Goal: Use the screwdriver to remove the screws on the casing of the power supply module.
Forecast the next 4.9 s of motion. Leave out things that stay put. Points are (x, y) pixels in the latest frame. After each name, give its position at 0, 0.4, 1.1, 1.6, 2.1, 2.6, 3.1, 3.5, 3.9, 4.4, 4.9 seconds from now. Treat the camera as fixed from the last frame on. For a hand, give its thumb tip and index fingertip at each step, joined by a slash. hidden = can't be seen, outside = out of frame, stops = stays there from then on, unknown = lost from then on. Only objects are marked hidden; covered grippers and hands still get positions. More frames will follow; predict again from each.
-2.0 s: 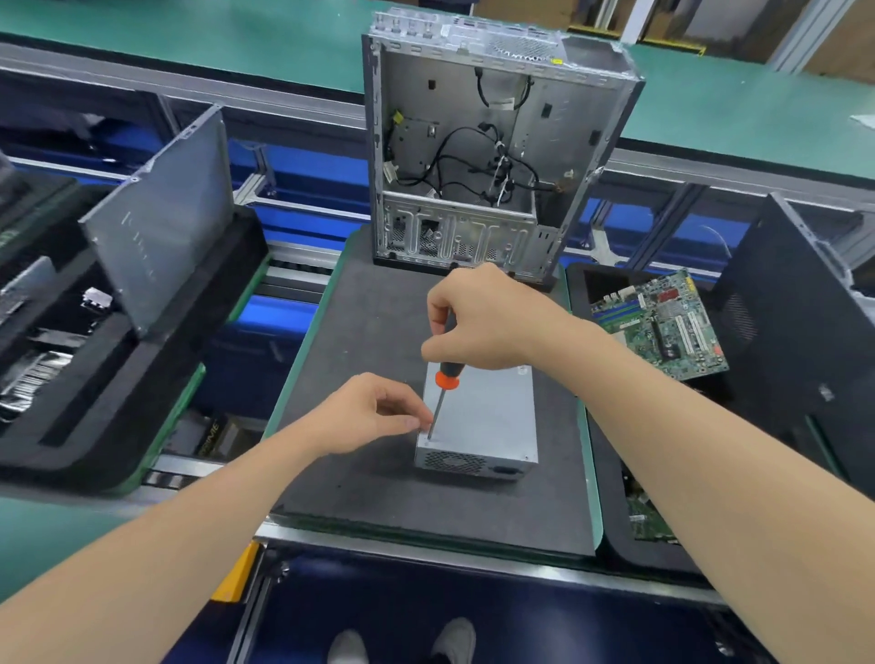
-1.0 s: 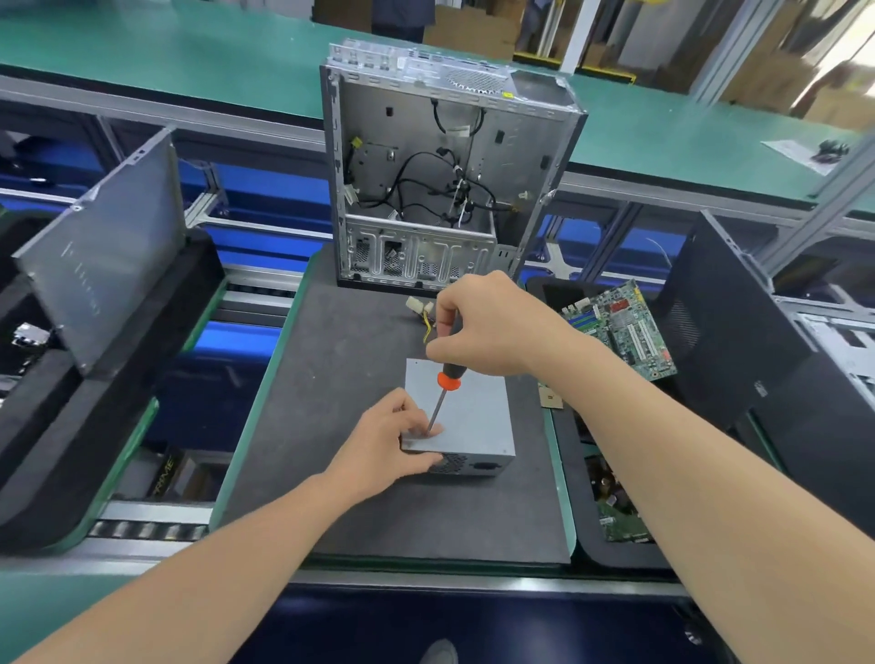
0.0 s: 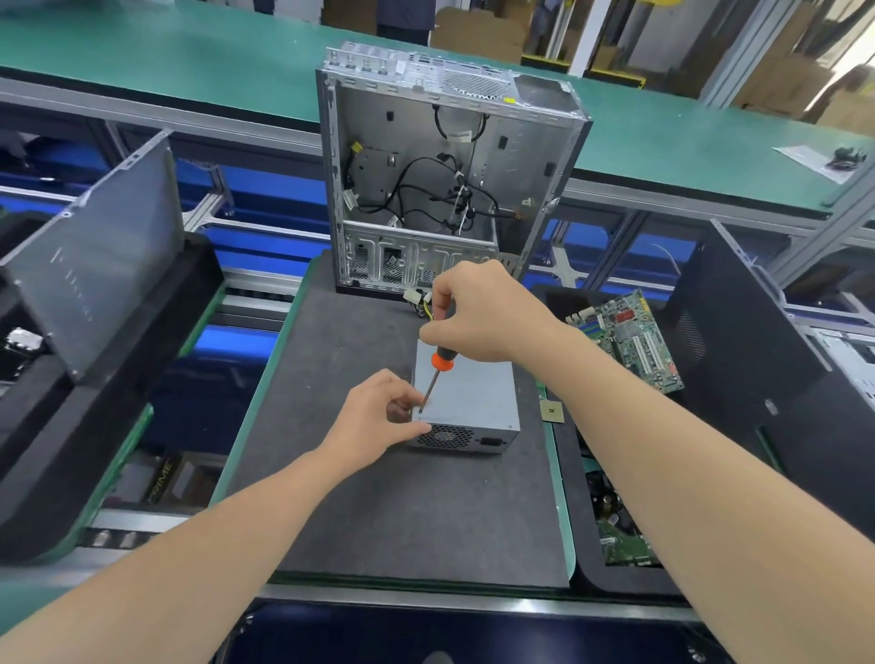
left hand: (428, 429)/(425, 406) (432, 428)/(423, 417) (436, 412)/(439, 412) (432, 393)/(443, 409) (435, 388)/(448, 404) (427, 395)/(436, 413) (433, 389)/(448, 407) (431, 393)/(441, 411) (434, 387)/(451, 414) (430, 389)/(439, 407) (424, 391)/(445, 416)
right hand: (431, 329)/(447, 325) (432, 336)/(448, 332) (431, 321)/(454, 324) (441, 352)/(458, 342) (447, 321)/(443, 316) (425, 342)/(450, 346) (449, 320)/(453, 320) (437, 337)/(465, 350) (424, 313)/(434, 317) (424, 334)/(455, 345) (419, 310)/(429, 313)

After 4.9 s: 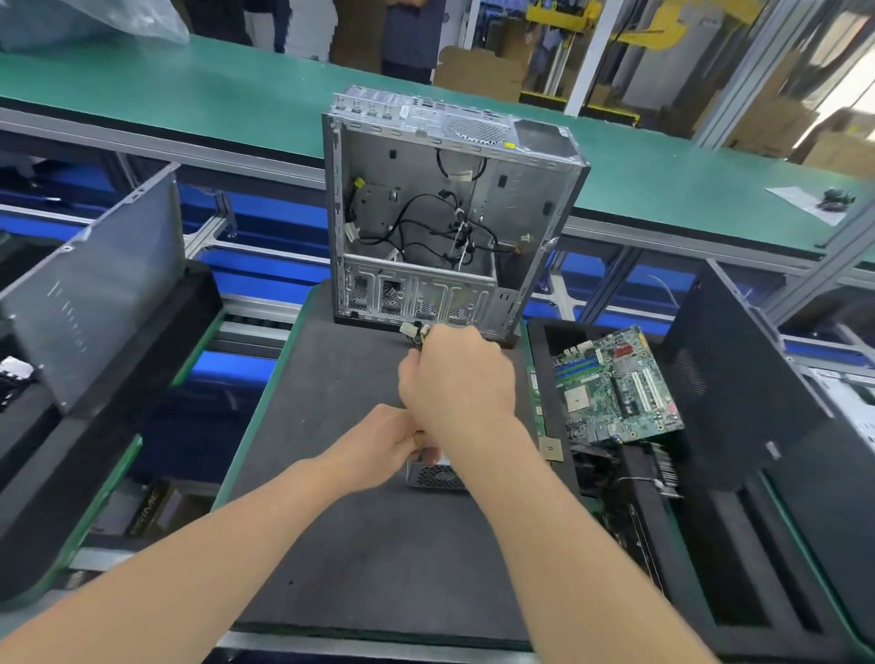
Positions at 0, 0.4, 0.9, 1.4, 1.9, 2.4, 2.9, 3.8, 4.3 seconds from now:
left hand: (421, 432)/(443, 461) (429, 429)/(442, 441) (425, 430)/(436, 450) (450, 431)/(456, 417) (446, 417)/(450, 412) (447, 415)/(456, 405) (445, 413)/(451, 410) (445, 413)/(452, 409) (445, 414)/(455, 401)
right hand: (417, 353)/(428, 357) (420, 366)/(448, 383) (409, 349)/(462, 366) (442, 398)/(444, 379) (411, 389)/(427, 369) (436, 400)/(434, 390) (408, 378)/(436, 363) (433, 404)/(422, 387) (413, 380)/(441, 376)

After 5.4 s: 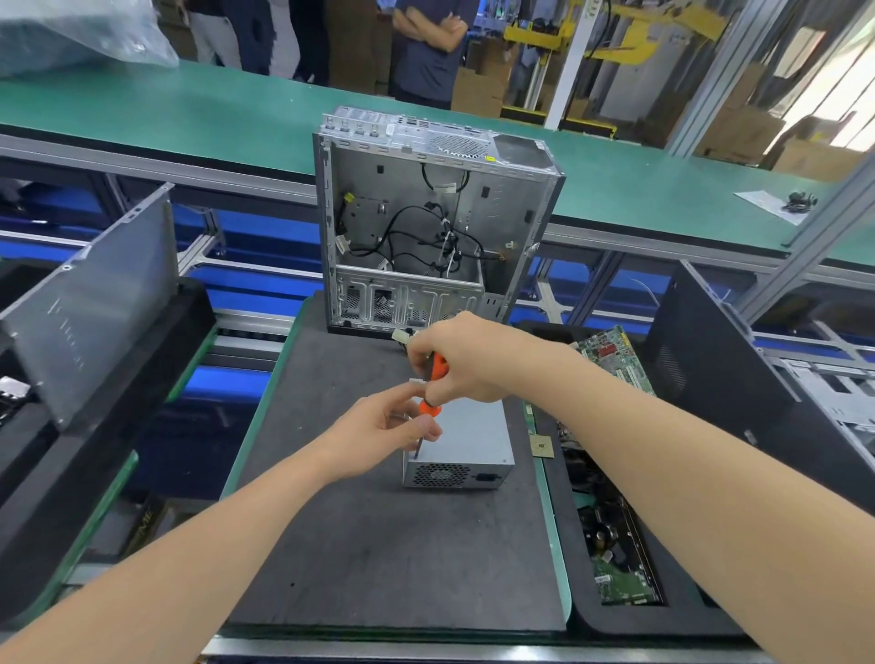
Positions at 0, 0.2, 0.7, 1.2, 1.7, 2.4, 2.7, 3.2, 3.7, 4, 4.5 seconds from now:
left hand: (439, 414)/(445, 394) (437, 414)/(444, 403) (439, 414)/(444, 397) (436, 414)/(441, 407) (437, 417)/(445, 401) (437, 413)/(446, 400) (435, 413)/(444, 397) (432, 415)/(436, 413) (436, 413)/(443, 398) stops
right hand: (429, 394)/(428, 378) (435, 402)/(423, 388) (407, 360)/(442, 368) (439, 397)/(425, 399) (406, 371)/(437, 374) (383, 348)/(439, 350) (408, 367)/(436, 380) (429, 399)/(418, 401) (401, 367)/(434, 373) (433, 393)/(420, 392) (391, 360)/(445, 361)

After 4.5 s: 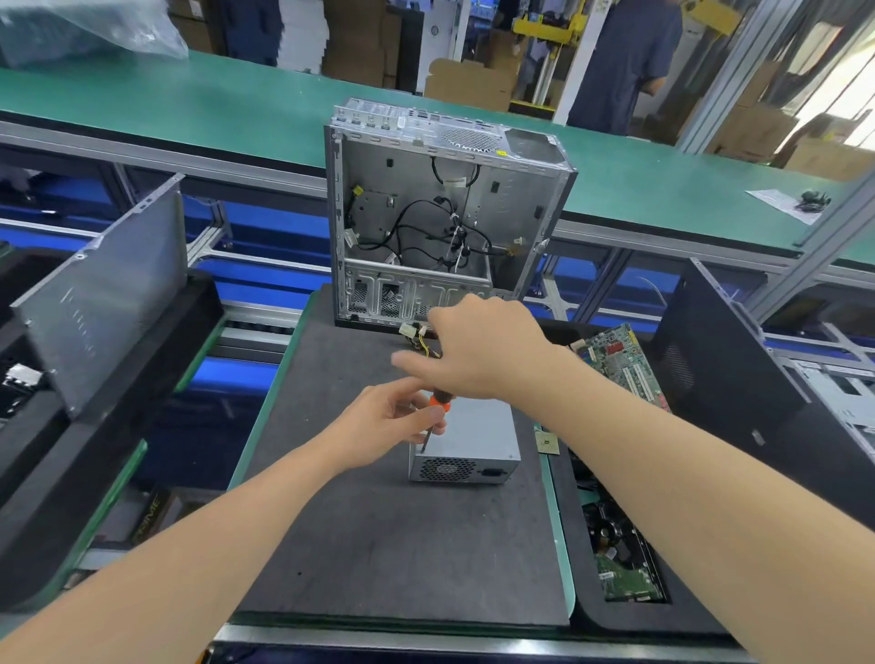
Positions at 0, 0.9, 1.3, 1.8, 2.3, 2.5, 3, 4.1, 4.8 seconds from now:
orange and black screwdriver: (439, 404) (431, 393) (434, 409) (437, 409) (435, 402) (434, 405) (435, 384) (427, 390) (549, 412)
small silver screw: hidden hidden hidden (425, 450) (424, 452) (425, 451) (422, 431) (365, 453) (365, 453)
left hand: (442, 405)/(450, 396) (442, 413)/(448, 413) (443, 425)/(450, 402) (425, 453)/(422, 451) (421, 457)/(422, 452) (421, 455)/(420, 450) (420, 432)/(415, 433) (343, 432)/(353, 445) (500, 428)/(533, 433)
right hand: (401, 354)/(455, 355) (402, 389)/(425, 373) (424, 385)/(442, 375) (448, 396)/(433, 402) (416, 364)/(435, 362) (437, 391)/(426, 381) (437, 373)/(429, 363) (429, 380)/(429, 368) (545, 391)/(552, 384)

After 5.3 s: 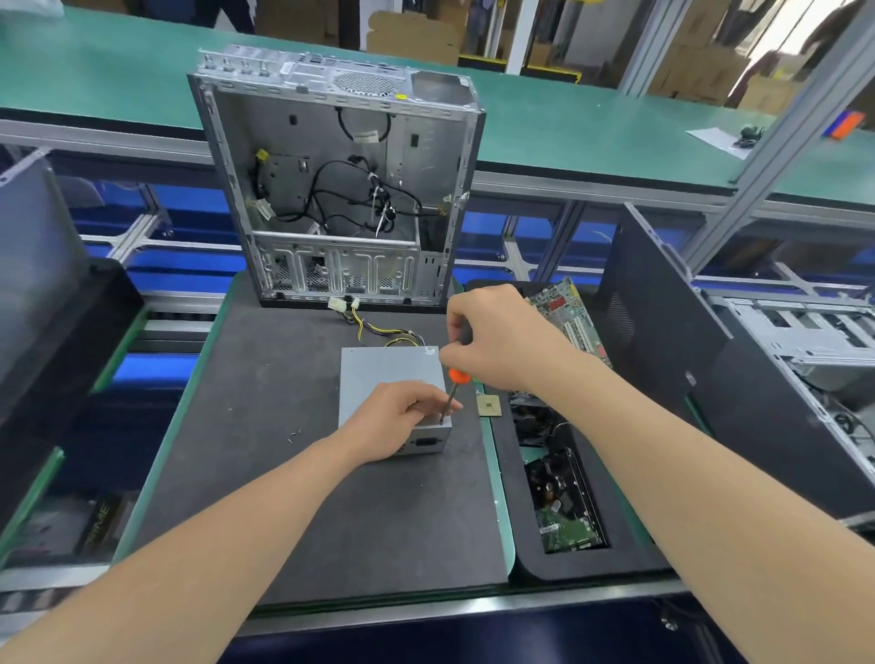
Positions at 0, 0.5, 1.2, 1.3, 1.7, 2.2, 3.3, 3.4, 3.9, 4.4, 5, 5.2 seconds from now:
left hand: (413, 407)/(453, 408) (413, 411)/(454, 408) (415, 407)/(455, 407) (416, 407)/(456, 407) (432, 408)/(455, 405) (451, 394)/(459, 408) (450, 402)/(460, 409) (451, 400)/(462, 404) (445, 400)/(455, 411) (451, 396)/(463, 403) (448, 403)/(458, 413) (455, 402)/(466, 406)
right hand: (451, 350)/(460, 346) (452, 357)/(453, 347) (450, 354)/(451, 343) (451, 353)/(453, 344) (445, 358)/(441, 350) (439, 329)/(456, 323) (428, 342)/(447, 336) (434, 362)/(438, 347) (418, 322)/(470, 313) (455, 357)/(449, 341) (421, 312)/(470, 322) (432, 336)/(459, 326)

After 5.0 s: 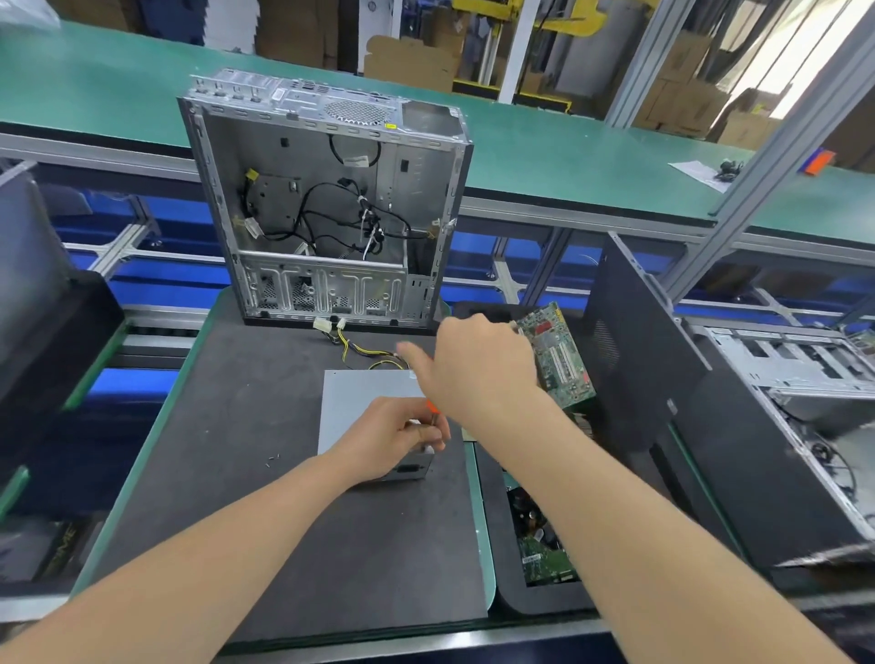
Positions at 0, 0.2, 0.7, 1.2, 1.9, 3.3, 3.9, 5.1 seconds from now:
left hand: (430, 431)/(440, 441) (437, 430)/(447, 435) (441, 415)/(447, 404) (447, 414)/(453, 397) (446, 406)/(451, 396) stops
right hand: (403, 340)/(452, 352) (414, 364)/(441, 356) (451, 390)/(429, 386) (416, 356)/(450, 353) (399, 350)/(443, 342) (432, 379)/(439, 370) (396, 346)/(454, 346) (425, 340)/(462, 355)

